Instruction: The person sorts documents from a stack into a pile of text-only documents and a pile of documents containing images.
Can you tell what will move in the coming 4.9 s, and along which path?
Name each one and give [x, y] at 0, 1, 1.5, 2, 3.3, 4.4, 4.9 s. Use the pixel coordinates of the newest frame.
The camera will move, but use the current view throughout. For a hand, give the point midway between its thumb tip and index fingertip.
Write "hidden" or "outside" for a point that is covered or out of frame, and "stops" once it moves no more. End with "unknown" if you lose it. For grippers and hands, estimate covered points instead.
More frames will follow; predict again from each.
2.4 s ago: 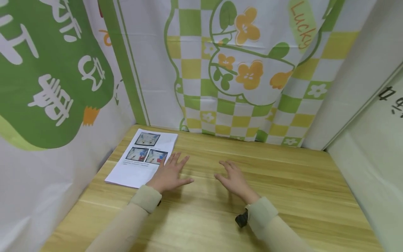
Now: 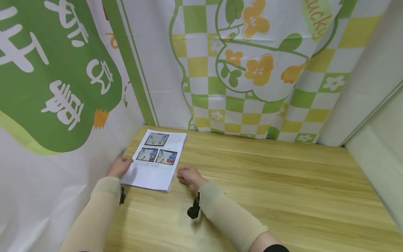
sheet with three photos: [156, 158] [156, 158] [155, 158] [157, 158] [168, 157] [197, 153] [210, 163]
left hand: [133, 159] [133, 158] [132, 158] [133, 159] [148, 166] [174, 161] [188, 166]
right hand: [181, 170] [174, 172] [172, 173] [177, 167] [197, 170] [225, 171] [239, 177]

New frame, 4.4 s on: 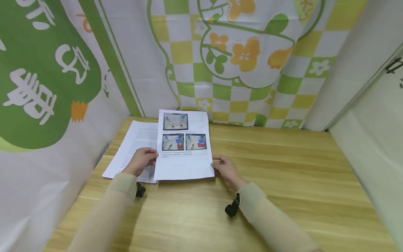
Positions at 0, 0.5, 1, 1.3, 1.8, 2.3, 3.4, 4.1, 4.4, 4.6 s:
sheet with three photos: [184, 144] [198, 154] [207, 155] [210, 155] stops
left hand: [161, 154] [176, 158] [185, 157] [189, 158] [190, 159] [190, 160] [183, 157] [153, 150] [139, 149] [133, 150]
right hand: [214, 161] [228, 166] [236, 170] [240, 170] [240, 171] [240, 173] [235, 169] [210, 161] [199, 161] [193, 162]

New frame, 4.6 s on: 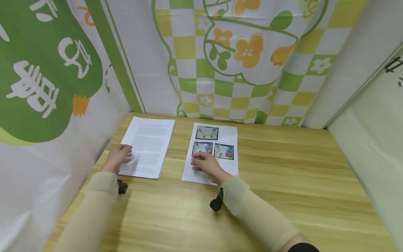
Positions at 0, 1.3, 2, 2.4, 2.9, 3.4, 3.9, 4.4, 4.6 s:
right hand: [195, 158] [167, 162] [159, 166] [159, 166] [157, 167] [157, 167] [171, 158] stops

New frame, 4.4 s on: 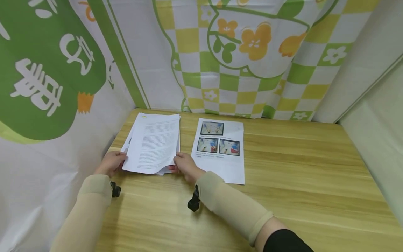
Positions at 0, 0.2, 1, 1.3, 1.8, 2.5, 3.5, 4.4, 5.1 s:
text-only sheets: [153, 141] [151, 141] [151, 141] [152, 136] [153, 132] [156, 133] [169, 138] [178, 131] [177, 137]
left hand: [131, 156] [130, 156] [128, 154] [128, 151] [129, 148] [136, 147] [148, 142] [152, 136] [150, 135]
right hand: [177, 157] [176, 158] [178, 159] [181, 155] [182, 152] [186, 149] [203, 152] [214, 145] [212, 148]

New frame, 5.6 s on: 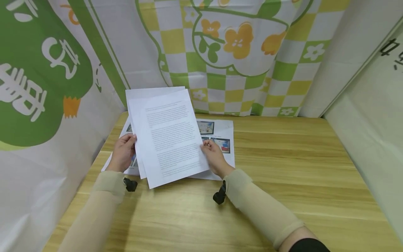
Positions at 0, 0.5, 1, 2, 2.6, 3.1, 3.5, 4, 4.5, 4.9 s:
text-only sheets: [169, 136] [173, 143] [182, 152] [180, 160] [185, 141] [192, 143] [197, 143] [206, 147] [212, 148] [221, 152]
left hand: [141, 135] [145, 133] [161, 148] [167, 144] [163, 138] [169, 136] [175, 142] [182, 144] [189, 146] [196, 146]
right hand: [204, 145] [204, 144] [207, 153] [192, 143] [219, 147] [225, 146] [232, 146] [238, 155] [244, 157] [252, 161]

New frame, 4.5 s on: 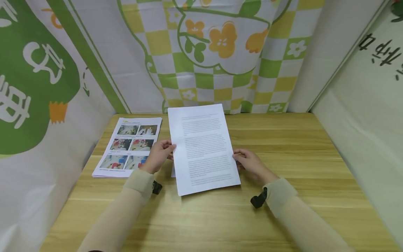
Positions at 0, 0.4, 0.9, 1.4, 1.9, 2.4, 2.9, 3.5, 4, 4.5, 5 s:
text-only sheets: [202, 147] [211, 151] [224, 148] [240, 146] [250, 146] [258, 147] [263, 150] stops
left hand: [179, 146] [187, 146] [199, 143] [213, 149] [223, 153] [233, 151] [238, 153] [238, 153] [242, 156] [238, 146] [208, 136]
right hand: [235, 154] [242, 158] [255, 157] [269, 156] [278, 157] [285, 157] [291, 157] [293, 156] [293, 156] [289, 153] [259, 145]

